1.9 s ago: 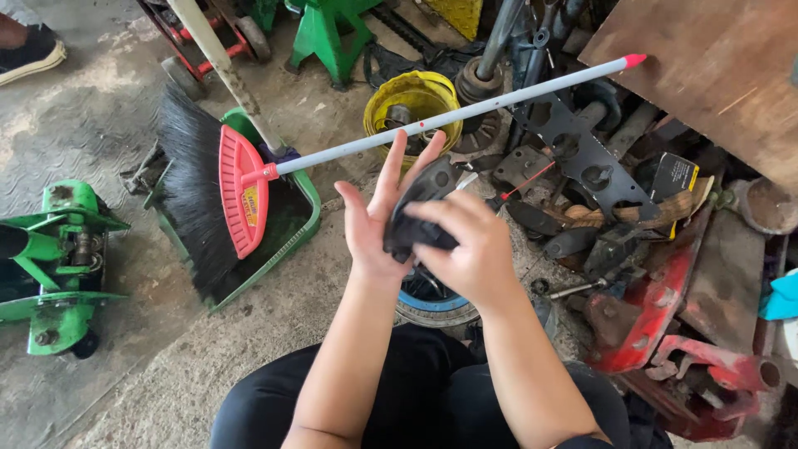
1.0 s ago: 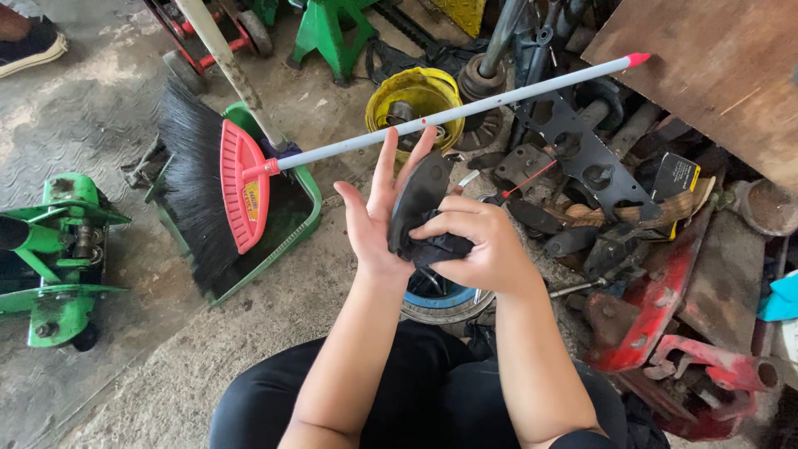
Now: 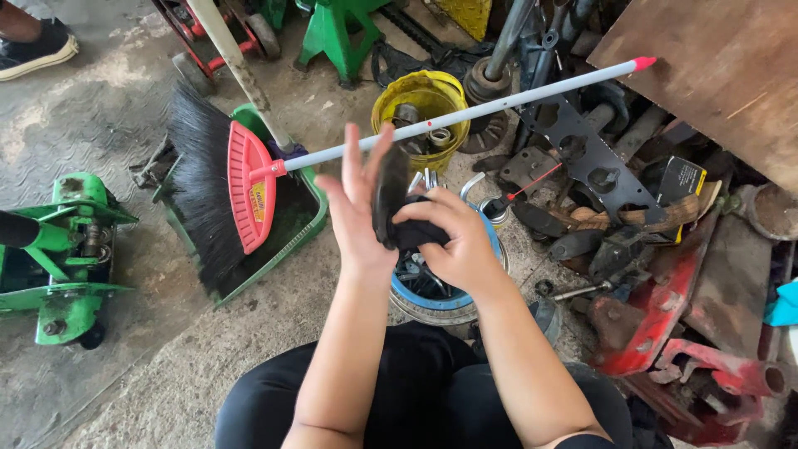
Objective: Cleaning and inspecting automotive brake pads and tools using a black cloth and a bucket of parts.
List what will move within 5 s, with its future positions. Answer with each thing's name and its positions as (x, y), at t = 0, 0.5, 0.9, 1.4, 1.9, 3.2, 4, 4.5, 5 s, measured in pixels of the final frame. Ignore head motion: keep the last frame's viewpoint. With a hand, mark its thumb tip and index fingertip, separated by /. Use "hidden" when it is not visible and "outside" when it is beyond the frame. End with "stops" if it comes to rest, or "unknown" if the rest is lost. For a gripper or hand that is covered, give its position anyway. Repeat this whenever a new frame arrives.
dark brake pad: (389, 193) (379, 188) (390, 193) (388, 190) (390, 189) (398, 197) (395, 202) (397, 200) (404, 201)
black cloth: (419, 232) (423, 223) (419, 230) (423, 227) (420, 230) (427, 227) (428, 227) (430, 223) (440, 218)
left hand: (311, 186)/(344, 124) (344, 208)/(324, 128) (318, 191)/(336, 126) (344, 218)/(323, 127) (313, 208)/(320, 127) (337, 210)/(335, 139) (339, 205)/(337, 148) (352, 215)/(331, 155) (335, 213)/(331, 153)
right hand: (423, 240)/(403, 217) (405, 229)/(407, 221) (425, 238)/(404, 216) (414, 235)/(411, 221) (417, 235)/(403, 215) (426, 238)/(420, 215) (426, 235)/(415, 213) (423, 234)/(417, 212) (429, 235)/(430, 211)

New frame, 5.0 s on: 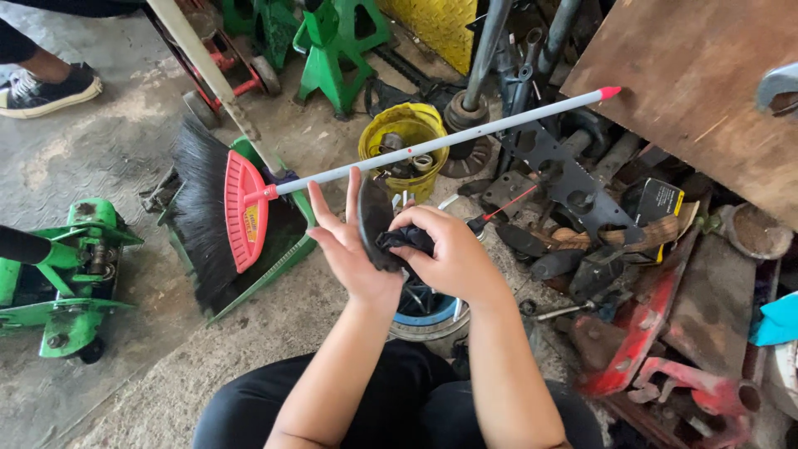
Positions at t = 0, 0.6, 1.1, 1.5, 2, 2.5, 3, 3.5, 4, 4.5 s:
dark brake pad: (375, 224) (436, 255) (418, 223) (387, 226) (384, 237) (409, 257) (423, 257) stops
black cloth: (408, 239) (499, 241) (458, 220) (437, 228) (440, 247) (458, 227) (477, 226) (471, 225) stops
left hand: (307, 234)/(310, 182) (352, 266)/(370, 209) (343, 223)/(357, 173) (314, 229)/(332, 181) (301, 240)/(329, 187) (330, 254)/(366, 196) (340, 242)/(391, 188) stops
right hand: (398, 255)/(398, 233) (478, 244)/(482, 221) (448, 234)/(450, 204) (421, 237)/(427, 216) (444, 236)/(454, 210) (448, 237)/(454, 216) (464, 225)/(473, 203) (468, 229)/(464, 203) (461, 225)/(465, 205) (459, 223)/(469, 208)

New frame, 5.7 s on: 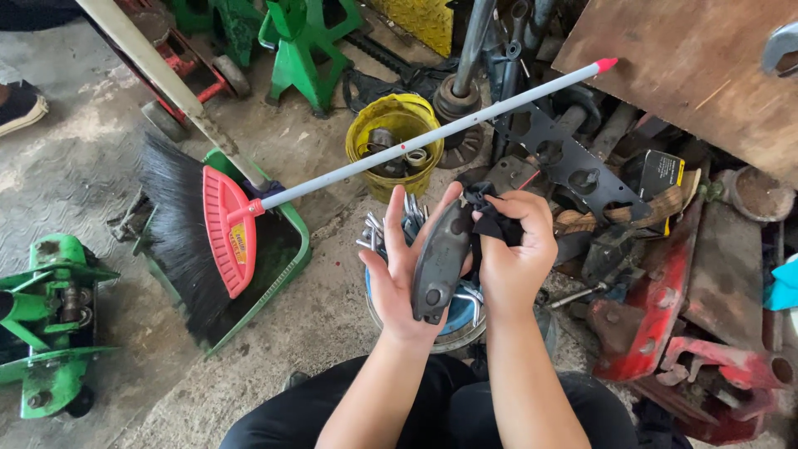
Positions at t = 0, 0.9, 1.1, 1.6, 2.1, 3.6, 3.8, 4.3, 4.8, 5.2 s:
dark brake pad: (443, 259) (441, 258) (440, 257) (438, 255) (426, 250) (402, 247) (413, 252) (421, 254) (408, 244) (403, 243)
black cloth: (494, 221) (489, 222) (487, 219) (489, 221) (477, 224) (432, 251) (445, 236) (443, 243) (438, 268) (436, 273)
left hand: (353, 250)/(399, 185) (354, 251)/(397, 187) (354, 251)/(398, 186) (352, 248)/(397, 185) (339, 244)/(383, 185) (327, 257)/(352, 193) (341, 260)/(365, 192) (348, 260)/(370, 191) (334, 259)/(356, 190) (329, 266)/(346, 190)
right hand: (479, 214)/(489, 203) (474, 215)/(482, 205) (473, 213)/(487, 207) (473, 211)/(489, 211) (462, 221)/(470, 200) (431, 265)/(416, 242) (448, 241)/(441, 214) (437, 253)/(426, 230) (434, 281)/(418, 260) (436, 272)/(424, 252)

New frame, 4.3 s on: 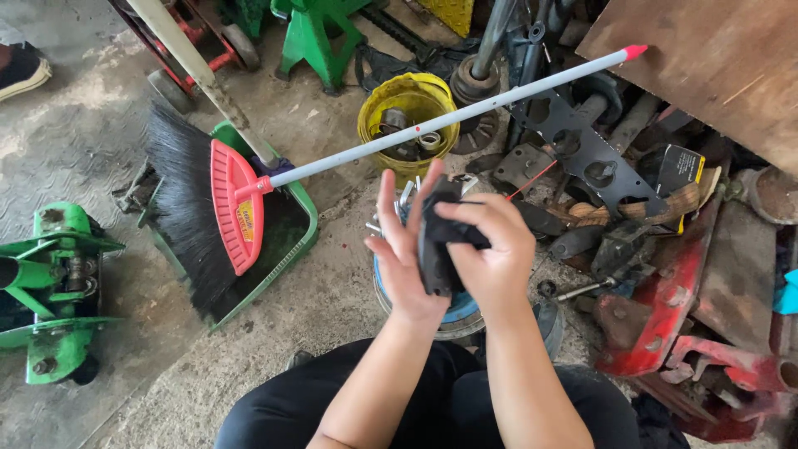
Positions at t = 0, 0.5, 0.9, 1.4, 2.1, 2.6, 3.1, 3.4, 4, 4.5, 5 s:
dark brake pad: (435, 239) (422, 229) (417, 227) (438, 241) (442, 244) (423, 229) (414, 229) (431, 240) (419, 230) (417, 226) (425, 216)
black cloth: (458, 229) (451, 255) (449, 260) (474, 224) (475, 224) (447, 256) (441, 271) (463, 220) (447, 245) (442, 264) (459, 234)
left hand: (360, 243)/(384, 172) (344, 240)/(369, 169) (339, 247)/(359, 169) (364, 252)/(385, 174) (367, 254)/(389, 176) (342, 249)/(366, 172) (333, 247)/(357, 173) (357, 250)/(380, 182) (346, 243)/(370, 178) (343, 245)/(366, 174) (410, 266)/(349, 182)
right hand: (450, 240)/(441, 214) (445, 268)/(431, 246) (448, 259)/(438, 237) (464, 230)/(463, 208) (468, 230)/(465, 205) (438, 267)/(425, 244) (436, 278)/(424, 257) (458, 232)/(449, 207) (445, 260)/(428, 236) (436, 269)/(424, 251) (432, 238)/(442, 211)

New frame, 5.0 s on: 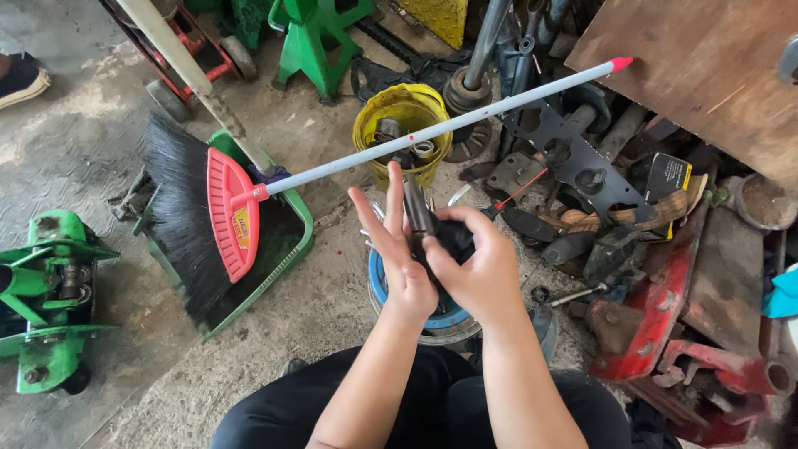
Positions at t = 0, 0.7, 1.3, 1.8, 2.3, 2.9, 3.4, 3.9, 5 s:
dark brake pad: (420, 222) (410, 228) (400, 220) (402, 224) (410, 229) (398, 228) (395, 232) (402, 235) (394, 232)
black cloth: (454, 241) (463, 233) (425, 249) (440, 239) (451, 231) (439, 236) (440, 238) (447, 245) (442, 257)
left hand: (406, 270)/(346, 190) (364, 210)/(420, 175) (363, 217)/(407, 179) (366, 219)/(404, 178) (374, 220)/(412, 183) (359, 226)/(396, 181) (351, 228)/(386, 181) (360, 231)/(398, 186) (353, 228)/(391, 187)
right hand: (427, 244)/(437, 218) (436, 231)/(443, 214) (411, 252)/(410, 235) (427, 238)/(429, 222) (431, 230)/(434, 218) (424, 237)/(423, 221) (424, 244)/(423, 227) (432, 249)/(426, 233) (433, 270)/(420, 257)

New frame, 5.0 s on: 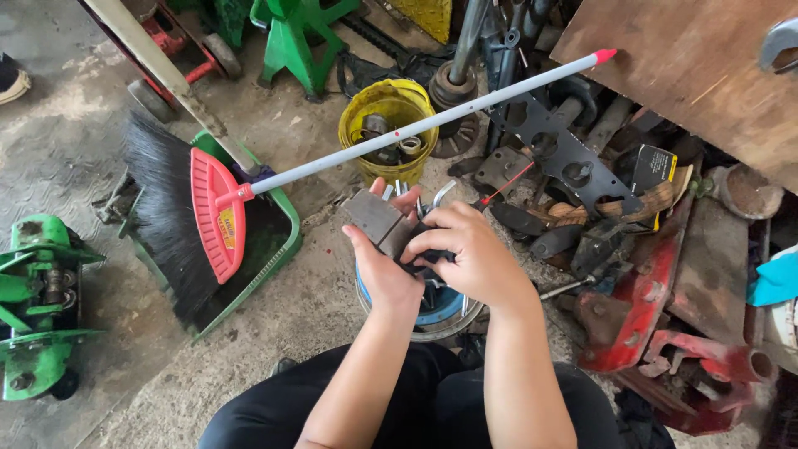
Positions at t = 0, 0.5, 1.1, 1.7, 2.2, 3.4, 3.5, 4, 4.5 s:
dark brake pad: (384, 228) (387, 231) (371, 229) (373, 230) (385, 232) (406, 236) (399, 234) (413, 236) (403, 234)
black cloth: (433, 253) (433, 252) (423, 254) (428, 256) (432, 252) (421, 219) (421, 222) (451, 228) (443, 235)
left hand: (342, 226)/(379, 183) (346, 228)/(384, 186) (330, 228)/(365, 184) (333, 229)/(369, 184) (343, 235)/(380, 188) (391, 241)/(423, 202) (377, 237)/(407, 196) (386, 237)/(414, 198) (367, 229)/(396, 189)
right hand: (424, 266)/(410, 254) (422, 265)/(410, 251) (416, 268)/(406, 254) (419, 271)/(409, 257) (417, 263)/(413, 249) (422, 238)/(412, 225) (422, 250)/(407, 234) (433, 235)/(423, 220) (434, 240)/(424, 225)

